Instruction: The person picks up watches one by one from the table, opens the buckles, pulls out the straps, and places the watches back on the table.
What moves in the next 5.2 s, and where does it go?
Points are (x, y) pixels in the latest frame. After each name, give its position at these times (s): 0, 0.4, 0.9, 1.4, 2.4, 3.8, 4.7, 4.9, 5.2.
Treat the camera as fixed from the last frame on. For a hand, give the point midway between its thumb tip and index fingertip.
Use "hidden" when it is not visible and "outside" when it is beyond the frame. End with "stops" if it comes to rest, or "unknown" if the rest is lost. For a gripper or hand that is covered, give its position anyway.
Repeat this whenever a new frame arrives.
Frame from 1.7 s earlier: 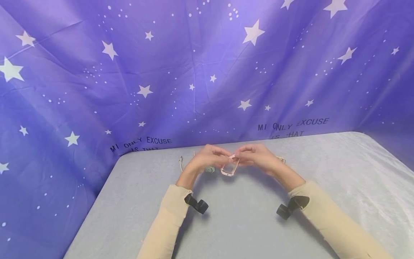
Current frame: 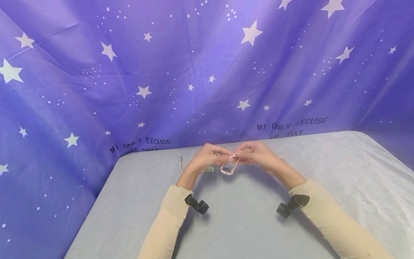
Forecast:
left hand: (235, 158) (234, 157) (234, 156) (236, 154) (240, 157) (241, 158) (241, 155) (241, 154) (241, 152)
right hand: (239, 155) (242, 150) (242, 147) (243, 146) (240, 148) (241, 148) (243, 145) stops

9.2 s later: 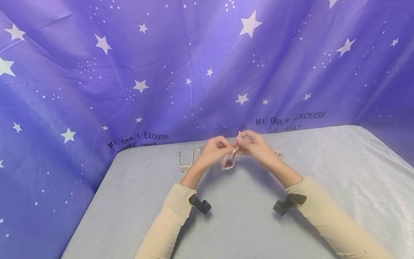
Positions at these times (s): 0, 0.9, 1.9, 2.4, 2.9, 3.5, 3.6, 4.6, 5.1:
pink watch: (228, 166) (232, 164) stops
left hand: (234, 151) (232, 147) (238, 145) (236, 142) stops

